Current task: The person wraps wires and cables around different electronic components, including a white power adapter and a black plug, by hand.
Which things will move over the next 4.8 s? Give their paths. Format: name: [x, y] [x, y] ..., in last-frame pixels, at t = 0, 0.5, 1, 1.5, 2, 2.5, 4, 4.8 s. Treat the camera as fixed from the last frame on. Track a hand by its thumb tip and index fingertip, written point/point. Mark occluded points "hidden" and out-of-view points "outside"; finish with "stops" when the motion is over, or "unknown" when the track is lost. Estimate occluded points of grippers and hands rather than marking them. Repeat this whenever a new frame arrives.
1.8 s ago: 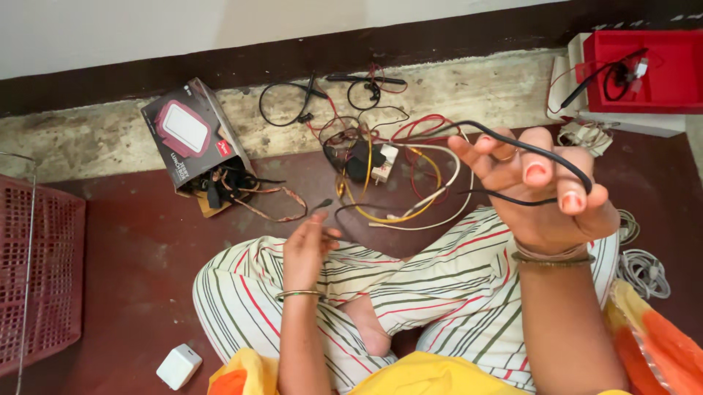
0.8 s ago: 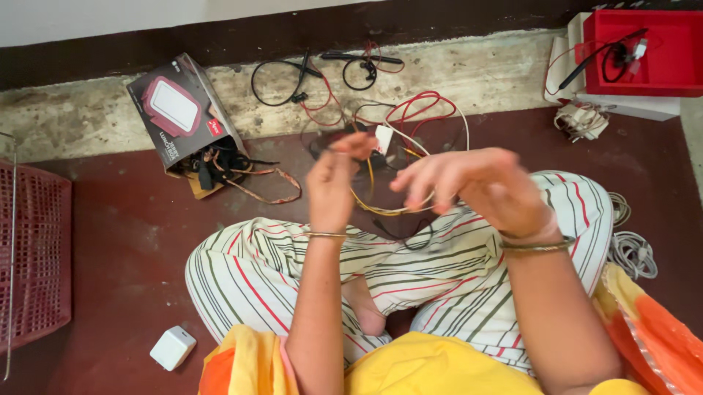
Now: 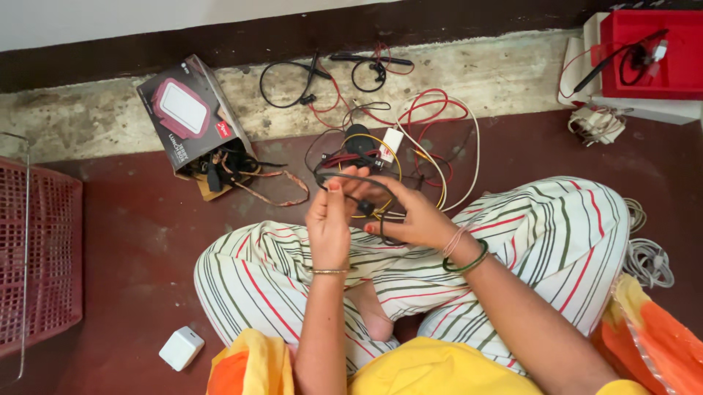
black plug adapter with cord: [368, 206] [384, 216] [376, 204] [376, 198] [344, 192] [396, 203] [391, 216] [380, 221]
left hand: [334, 185]/[353, 171] [364, 195]/[381, 183] [387, 215]/[371, 182] [407, 229]/[385, 193] [366, 195]/[368, 185] [375, 201]/[377, 177] [383, 236]/[383, 226] [357, 212]/[355, 207]
right hand: [371, 227]/[371, 183] [372, 245]/[363, 219] [384, 216]/[373, 196] [392, 205]/[383, 189] [411, 188]/[402, 162] [398, 204]/[383, 177] [399, 212]/[380, 195] [387, 230]/[374, 206]

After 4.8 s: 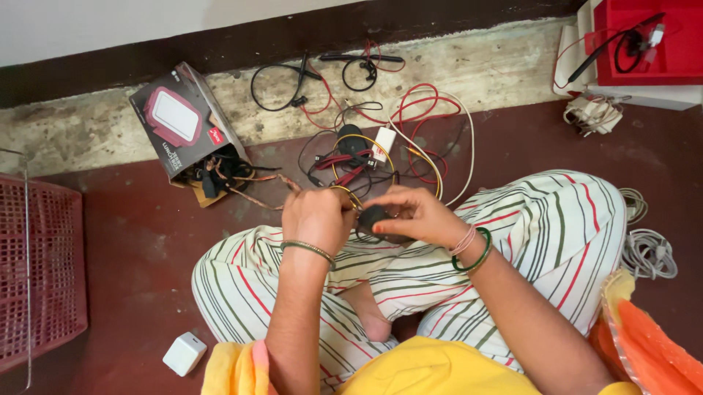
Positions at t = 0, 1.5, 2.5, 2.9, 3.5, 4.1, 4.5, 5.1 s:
black plug adapter with cord: [372, 221] [376, 217] [386, 188] [405, 175] [381, 237] [372, 245] [383, 205] [393, 217]
left hand: [349, 212]/[347, 207] [356, 216]/[356, 200] [369, 189]/[370, 172] [410, 213]/[411, 224] [364, 232]/[351, 245] [364, 217]/[353, 234] [371, 200]/[363, 219] [405, 240]/[401, 252]
right hand: [380, 229]/[366, 206] [388, 211]/[381, 204] [395, 191]/[388, 175] [423, 175]/[409, 172] [395, 234]/[378, 223] [382, 245]/[372, 234] [388, 208]/[384, 203] [410, 202]/[392, 206]

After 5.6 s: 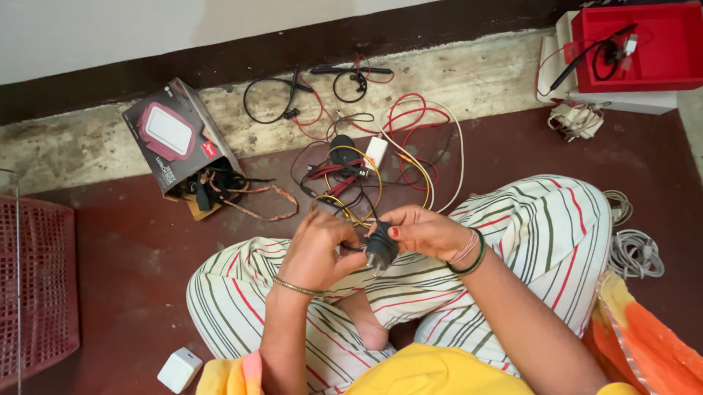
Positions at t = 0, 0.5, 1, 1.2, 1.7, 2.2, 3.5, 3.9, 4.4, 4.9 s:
black plug adapter with cord: [381, 246] [373, 266] [366, 225] [372, 213] [377, 201] [382, 198] [370, 268] [361, 235] [399, 157] [378, 224]
left hand: [364, 261]/[352, 250] [349, 263]/[331, 249] [348, 219]/[345, 225] [358, 213]/[358, 210] [373, 217]/[369, 206] [383, 227]/[386, 230] [351, 258]/[343, 248] [349, 221]/[344, 223] [395, 201]/[398, 177] [366, 237]/[359, 243]
right hand: [391, 233]/[372, 237] [381, 256]/[364, 254] [372, 226]/[360, 217] [378, 213]/[367, 204] [388, 203]/[376, 195] [402, 190]/[389, 188] [381, 258]/[365, 251] [371, 236]/[363, 224] [417, 163]/[408, 157] [394, 212]/[378, 209]

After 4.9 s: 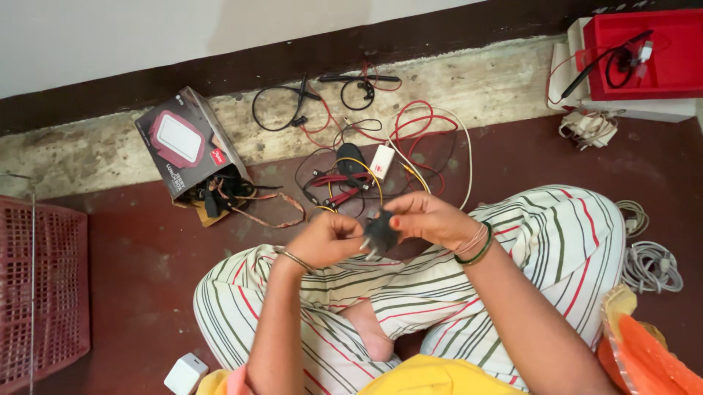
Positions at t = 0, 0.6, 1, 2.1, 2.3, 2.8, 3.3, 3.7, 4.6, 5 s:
black plug adapter with cord: [380, 233] [370, 195] [381, 172] [369, 212] [368, 200] [392, 172] [369, 241] [365, 197] [379, 202] [377, 201]
left hand: [368, 245]/[361, 250] [349, 197]/[346, 197] [386, 195]/[381, 178] [348, 210]/[337, 203] [356, 201]/[343, 198] [394, 215]/[398, 201] [345, 233]/[343, 226] [349, 190]/[351, 179] [346, 187]/[345, 157] [361, 201]/[359, 184]
right hand: [396, 221]/[380, 218] [379, 198]/[374, 187] [398, 169]/[390, 168] [384, 211]/[371, 197] [379, 201]/[371, 185] [412, 164]/[396, 162] [380, 236]/[365, 227] [377, 198]/[369, 186] [400, 186]/[366, 183] [393, 185]/[363, 183]

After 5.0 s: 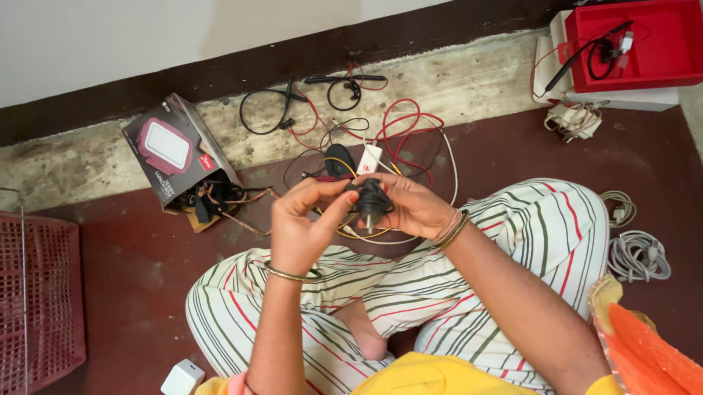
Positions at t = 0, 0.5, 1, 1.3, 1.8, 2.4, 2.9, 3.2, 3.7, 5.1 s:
black plug adapter with cord: [371, 201] [364, 210] [362, 213] [359, 216] [360, 197] [366, 184] [370, 183] [364, 183] [356, 194] [643, 148]
left hand: [355, 200]/[352, 184] [343, 209]/[346, 204] [342, 206]/[346, 203] [343, 209]/[343, 207] [347, 185]/[347, 179] [374, 184]/[352, 153] [370, 187]/[357, 190] [361, 192]/[347, 191] [339, 181]/[329, 178] [627, 202]/[600, 149]
right hand: [387, 184]/[358, 183] [375, 196]/[352, 192] [373, 199]/[350, 194] [367, 204]/[349, 196] [370, 191]/[358, 180] [371, 186]/[370, 171] [367, 186]/[368, 167] [360, 192]/[353, 170] [356, 194]/[350, 177] [656, 159]/[640, 144]

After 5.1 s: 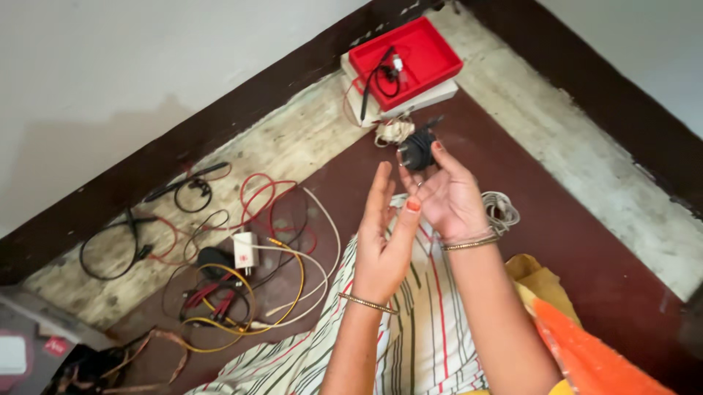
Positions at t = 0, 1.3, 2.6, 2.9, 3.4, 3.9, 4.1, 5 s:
short black cable: [220, 314] [220, 314] [214, 323] [213, 321] [177, 342] [208, 369] [183, 369] [211, 351]
left hand: [416, 207]/[387, 166] [445, 172]/[453, 162] [255, 320]/[235, 305] [238, 323]/[234, 316] [165, 361]/[171, 338] [145, 373]/[162, 348] [172, 371]/[177, 368] [167, 362]/[169, 349]
right hand: [438, 149]/[425, 140] [445, 144]/[433, 156] [254, 279]/[255, 270] [267, 300]/[253, 281] [230, 311]/[216, 289] [235, 279]/[248, 296] [246, 246]/[255, 258] [240, 285]/[238, 299]

